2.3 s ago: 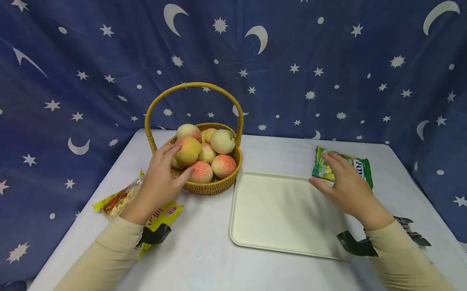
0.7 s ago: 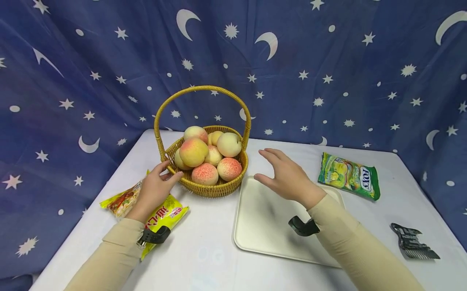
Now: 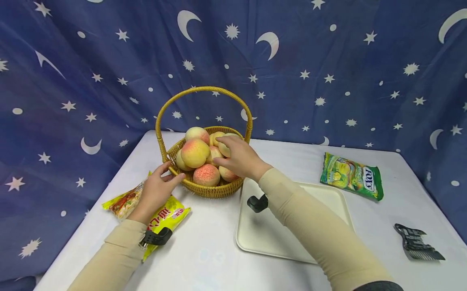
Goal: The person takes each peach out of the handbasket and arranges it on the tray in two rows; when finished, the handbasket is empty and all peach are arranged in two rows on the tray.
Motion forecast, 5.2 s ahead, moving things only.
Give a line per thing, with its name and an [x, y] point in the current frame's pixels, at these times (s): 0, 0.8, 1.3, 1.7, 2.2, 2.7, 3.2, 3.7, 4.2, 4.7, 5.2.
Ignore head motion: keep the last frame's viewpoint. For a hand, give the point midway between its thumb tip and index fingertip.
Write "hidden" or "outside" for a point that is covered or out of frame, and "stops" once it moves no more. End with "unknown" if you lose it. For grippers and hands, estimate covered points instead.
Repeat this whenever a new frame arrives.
yellow-orange peach: [196, 153] [194, 153] [196, 153] [205, 154] [231, 161] [254, 173] [263, 180] [259, 185] stops
right hand: [214, 149] [194, 148] [195, 150] [205, 151] [234, 159] [256, 173] [263, 178] [261, 184] stops

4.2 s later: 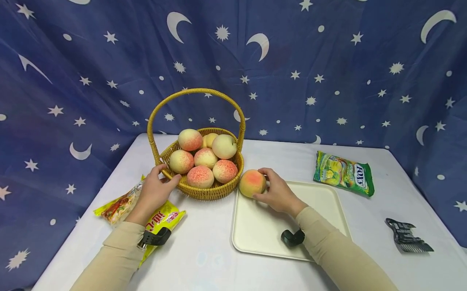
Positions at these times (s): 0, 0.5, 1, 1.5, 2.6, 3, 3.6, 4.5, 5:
right hand: [255, 183] [258, 182] [254, 182] [253, 181] [254, 172] [242, 168] [236, 165] [230, 152] [224, 160]

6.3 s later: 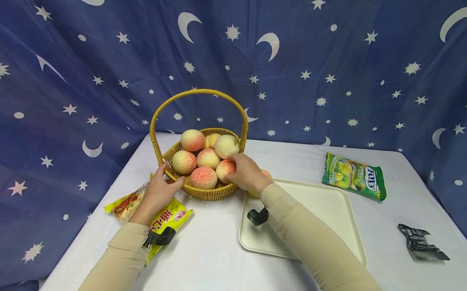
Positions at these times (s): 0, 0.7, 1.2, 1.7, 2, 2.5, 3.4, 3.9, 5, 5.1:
red-speckled peach: [228, 171] [226, 172] [226, 172] [226, 173] [225, 174] [230, 165] [234, 168] [242, 170] [260, 203] [259, 204]
right hand: [225, 169] [222, 170] [222, 172] [222, 171] [223, 170] [229, 164] [232, 169] [243, 169] [257, 203] [255, 205]

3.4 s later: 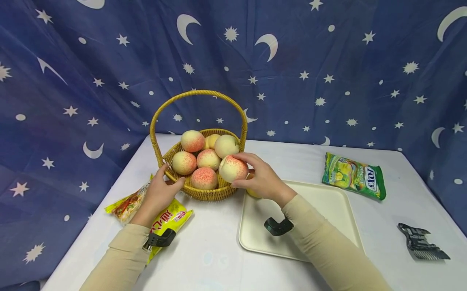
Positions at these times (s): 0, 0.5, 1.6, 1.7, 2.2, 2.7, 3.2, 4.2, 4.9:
red-speckled peach: [233, 168] [242, 170] [259, 203] [258, 204] [256, 212] stops
right hand: [231, 169] [242, 169] [256, 203] [255, 204] [250, 211] [249, 210] [251, 209] [231, 183] [206, 172]

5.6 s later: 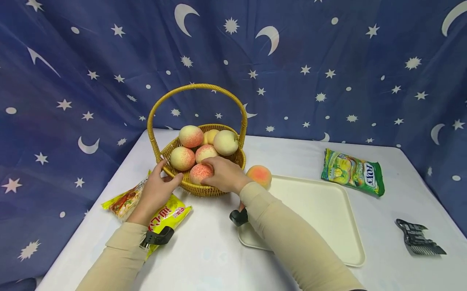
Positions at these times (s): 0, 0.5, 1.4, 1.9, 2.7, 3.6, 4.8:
red-speckled peach: [202, 174] [202, 174] [202, 173] [211, 158] [264, 159] [291, 177] [285, 180]
right hand: [200, 171] [200, 172] [201, 169] [211, 154] [265, 156] [293, 173] [286, 177]

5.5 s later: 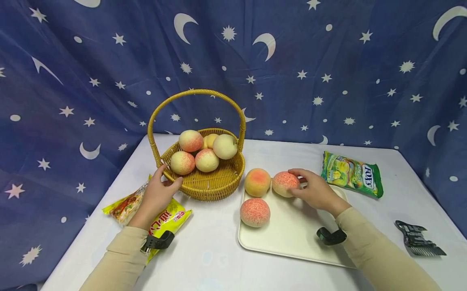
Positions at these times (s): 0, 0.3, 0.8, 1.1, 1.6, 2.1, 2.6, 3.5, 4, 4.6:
right hand: [287, 180] [285, 184] [283, 181] [284, 179] [284, 178] [284, 175] [258, 163] [223, 151] stops

